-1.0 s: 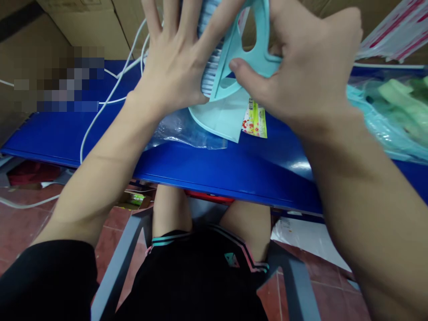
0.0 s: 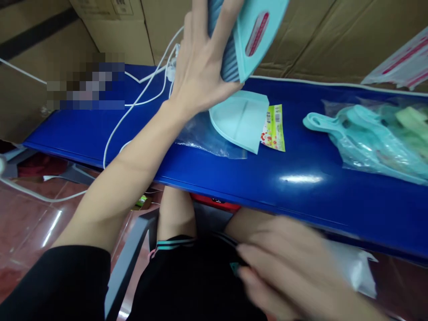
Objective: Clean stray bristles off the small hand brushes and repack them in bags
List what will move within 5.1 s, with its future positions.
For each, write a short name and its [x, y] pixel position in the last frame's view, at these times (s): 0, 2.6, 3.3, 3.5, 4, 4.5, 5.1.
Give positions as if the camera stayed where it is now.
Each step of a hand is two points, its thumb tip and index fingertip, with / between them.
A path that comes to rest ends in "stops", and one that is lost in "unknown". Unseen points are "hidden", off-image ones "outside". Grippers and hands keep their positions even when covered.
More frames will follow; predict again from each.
light blue hand brush: [244, 34] [263, 32] [267, 76] [267, 76] [265, 79] [264, 80] [261, 83]
left hand: [245, 83]/outside [256, 77]/outside [234, 88]/[284, 45] [244, 82]/[279, 44] [228, 87]/[251, 39] [232, 79]/[250, 45] [224, 82]/[245, 51]
right hand: [220, 255]/[214, 247] [276, 108]/[271, 54] [272, 80]/[291, 52] [273, 81]/[292, 52] [272, 81]/[286, 59] [272, 83]/[283, 67] [272, 84]/[276, 70]

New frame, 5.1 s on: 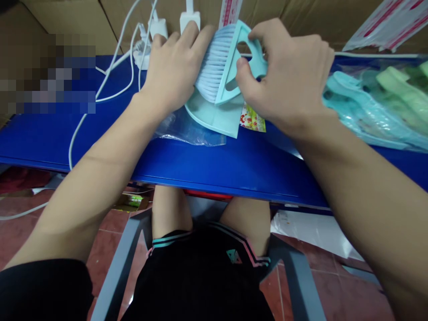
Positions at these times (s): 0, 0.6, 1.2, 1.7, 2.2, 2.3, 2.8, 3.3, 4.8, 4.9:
left hand: [190, 66]/[209, 28] [188, 66]/[208, 31] [185, 68]/[199, 38] [195, 60]/[197, 31] [195, 60]/[191, 29] [197, 60]/[192, 23] [189, 69]/[193, 39] [187, 71]/[195, 43] [197, 69]/[195, 60] [195, 72]/[194, 62]
right hand: [240, 62]/[245, 46] [240, 63]/[246, 47] [239, 61]/[245, 42] [242, 58]/[247, 36] [243, 57]/[248, 38] [243, 57]/[249, 36] [250, 54]/[254, 31] [251, 54]/[253, 38] [243, 65]/[249, 41] [241, 66]/[245, 43]

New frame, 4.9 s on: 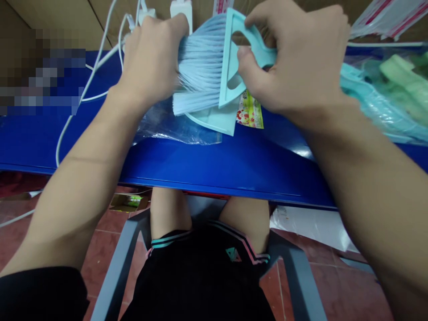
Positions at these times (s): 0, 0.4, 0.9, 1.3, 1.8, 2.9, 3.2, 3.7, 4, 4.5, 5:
light blue hand brush: [226, 57] [225, 61] [221, 68] [217, 76] [215, 83] [215, 92] [216, 94] [214, 103] [207, 119] [202, 117] [251, 32]
left hand: [188, 66]/[186, 55] [183, 70]/[185, 62] [175, 55]/[173, 56] [179, 46]/[168, 53] [171, 43]/[161, 46] unknown
right hand: [236, 58]/[241, 34] [235, 60]/[238, 38] [231, 71]/[231, 39] [227, 79]/[223, 44] [224, 86]/[220, 48] [221, 90]/[215, 56] [219, 91]/[216, 58] [216, 98]/[211, 69] [213, 114]/[201, 85] [206, 111]/[199, 87] [266, 26]/[263, 14]

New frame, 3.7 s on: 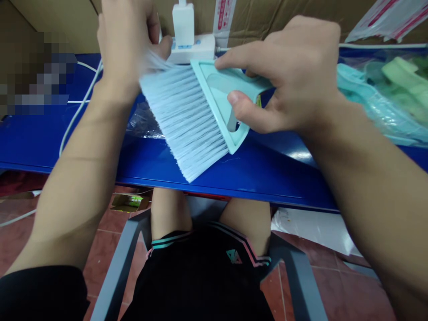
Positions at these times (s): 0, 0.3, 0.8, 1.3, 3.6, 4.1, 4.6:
light blue hand brush: [214, 105] [208, 121] [203, 119] [252, 35] outside outside outside
left hand: [159, 54]/[149, 44] [161, 52]/[145, 43] [165, 45]/[154, 45] [185, 46]/[176, 51] [164, 23]/outside outside outside
right hand: [217, 101]/[211, 71] [213, 116]/[201, 88] [207, 113]/[200, 89] [266, 30]/[264, 17] [199, 207]/[202, 194] [191, 217]/[194, 213] unknown

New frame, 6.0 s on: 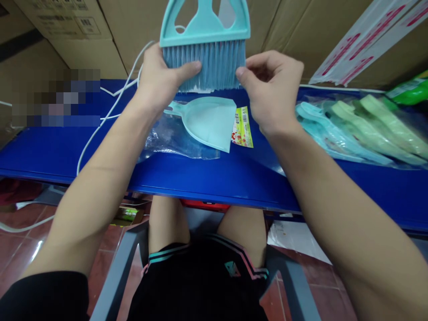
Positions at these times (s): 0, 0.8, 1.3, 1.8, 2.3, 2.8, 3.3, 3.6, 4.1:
light blue hand brush: [205, 36] [205, 43] [207, 44] [211, 44] [212, 43] [212, 40] [214, 38] [216, 35] [221, 31]
right hand: [232, 72]/[235, 73] [234, 74]/[233, 76] [227, 75]/[233, 79] [233, 73]/[240, 74] [239, 76]/[240, 74] [238, 77]/[241, 74] [234, 73]/[243, 73] [240, 69]/[248, 69] [247, 69]/[253, 64]

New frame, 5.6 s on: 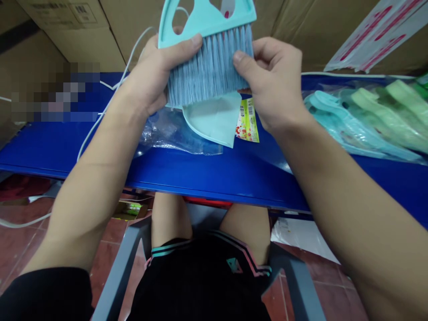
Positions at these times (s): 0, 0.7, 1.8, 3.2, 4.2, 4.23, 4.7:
left hand: [199, 44]/[209, 37] [201, 40]/[219, 35] [199, 37]/[217, 21] [201, 41]/[215, 30] [199, 37]/[219, 21] [199, 37]/[220, 21] [215, 48]/[211, 34]
right hand: [227, 57]/[234, 69] [227, 61]/[239, 70] [244, 45]/[250, 59] [242, 49]/[250, 60] [241, 51]/[250, 57] [241, 51]/[251, 57] [239, 47]/[252, 50]

